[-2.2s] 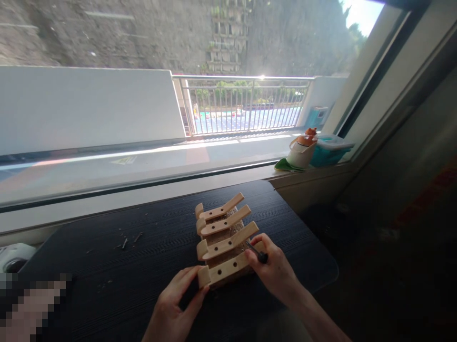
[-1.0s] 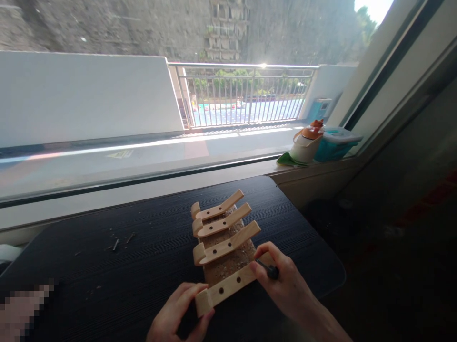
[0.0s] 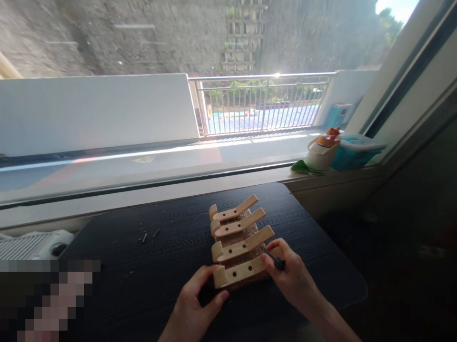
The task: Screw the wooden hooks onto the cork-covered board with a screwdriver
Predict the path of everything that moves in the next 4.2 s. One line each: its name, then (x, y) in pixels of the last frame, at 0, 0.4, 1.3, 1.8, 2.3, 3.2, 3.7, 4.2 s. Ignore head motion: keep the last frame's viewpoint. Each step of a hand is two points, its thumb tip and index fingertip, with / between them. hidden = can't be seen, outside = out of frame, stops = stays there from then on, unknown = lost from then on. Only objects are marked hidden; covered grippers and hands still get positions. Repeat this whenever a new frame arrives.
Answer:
left hand: (220, 289)/(221, 269) (139, 243)/(139, 245) (231, 274)/(236, 285) (237, 270)/(238, 280) (241, 272)/(240, 281) (244, 273)/(242, 286) (240, 271)/(242, 281) (232, 272)/(237, 282)

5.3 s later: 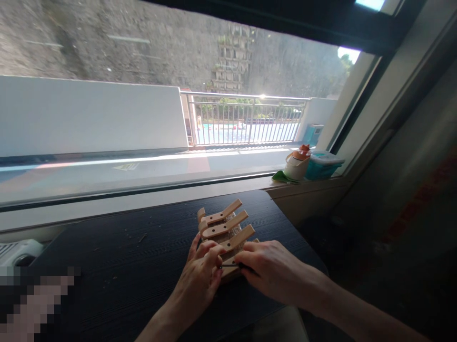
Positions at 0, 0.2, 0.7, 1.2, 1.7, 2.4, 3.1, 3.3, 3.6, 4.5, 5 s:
wooden hook with two holes: (228, 269) (227, 270) (226, 271) (225, 271) (225, 269) (225, 269) (221, 270) (219, 272) (209, 272) stops
black-handled screwdriver: (240, 265) (238, 265) (231, 266) (228, 265) (222, 262) hidden hidden hidden hidden hidden hidden
left hand: (216, 267)/(227, 252) (214, 267)/(227, 252) (216, 266)/(229, 250) (216, 267)/(230, 253) (216, 266)/(227, 258) (215, 266)/(229, 258) (215, 279)/(203, 260) (218, 273)/(208, 258) (215, 270)/(210, 262) (217, 269)/(216, 272) (217, 271)/(215, 267)
right hand: (246, 268)/(241, 275) (244, 268)/(241, 275) (238, 266)/(240, 277) (235, 265)/(239, 272) (230, 261)/(229, 267) unknown

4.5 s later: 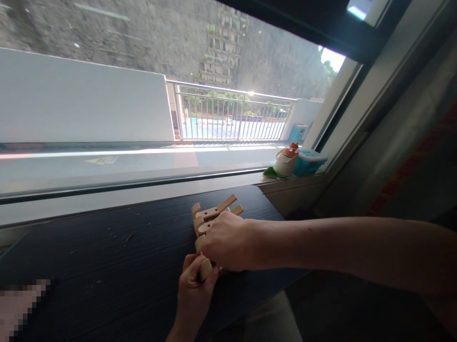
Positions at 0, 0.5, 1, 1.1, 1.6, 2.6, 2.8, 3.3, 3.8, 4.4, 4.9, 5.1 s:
wooden hook with two holes: (208, 269) (207, 269) (207, 271) (206, 270) (206, 271) (209, 269) (211, 267) (216, 265) (216, 265) (218, 266) (210, 266) (208, 267)
left hand: (216, 264)/(214, 267) (215, 266)/(213, 262) (213, 270)/(211, 267) (213, 268)/(212, 265) (213, 268)/(211, 268) (217, 267)/(213, 262) (217, 269)/(212, 261) (211, 270)/(205, 253) (211, 269)/(203, 253) (199, 298)/(199, 282) (229, 293)/(219, 270) (229, 290)/(220, 269)

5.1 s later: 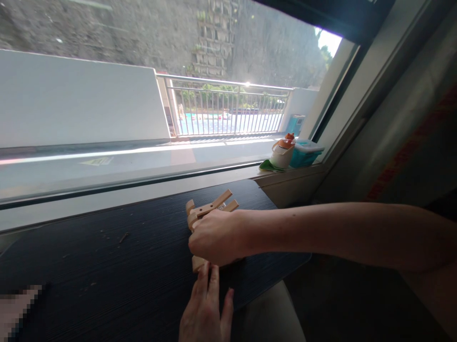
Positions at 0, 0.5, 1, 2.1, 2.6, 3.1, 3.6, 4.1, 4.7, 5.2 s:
wooden hook with two holes: (201, 264) (222, 257) (200, 268) (202, 262) (221, 260) (205, 261) (201, 263) (223, 257) (224, 258) (200, 265)
right hand: (213, 251)/(215, 254) (211, 251)/(212, 244) (205, 249)/(211, 256) (209, 248)/(214, 253) (212, 244)/(216, 247) (210, 244)/(214, 250) (209, 245)/(217, 250) (212, 241)/(211, 240) (214, 245)/(215, 242) (210, 243)/(215, 252)

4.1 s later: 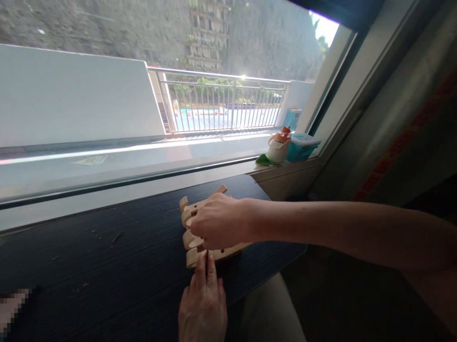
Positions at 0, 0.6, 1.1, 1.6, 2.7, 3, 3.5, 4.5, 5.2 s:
wooden hook with two holes: (217, 254) (217, 254) (193, 262) (193, 264) (217, 255) (215, 257) (217, 254) (216, 252) (216, 249)
black-handled screwdriver: (208, 250) hidden hidden hidden (208, 250) (208, 250) (207, 252) (240, 219) (238, 217)
right hand: (204, 238)/(203, 237) (206, 242)/(207, 238) (201, 240)/(206, 249) (200, 241)/(209, 250) (205, 239)/(205, 242) (204, 240)/(208, 245) (207, 242)/(205, 240) (238, 229)/(236, 220) (240, 222)/(233, 215)

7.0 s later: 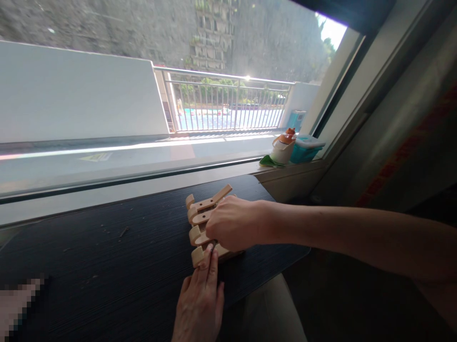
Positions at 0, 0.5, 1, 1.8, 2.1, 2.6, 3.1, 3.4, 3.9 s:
wooden hook with two holes: (221, 251) (203, 256) (217, 253) (219, 251) (219, 251) (201, 257) stops
right hand: (219, 237)/(221, 241) (209, 240)/(214, 245) (212, 239)/(214, 240) (216, 234)/(216, 236) (213, 236)/(217, 238) (208, 241)/(215, 246) stops

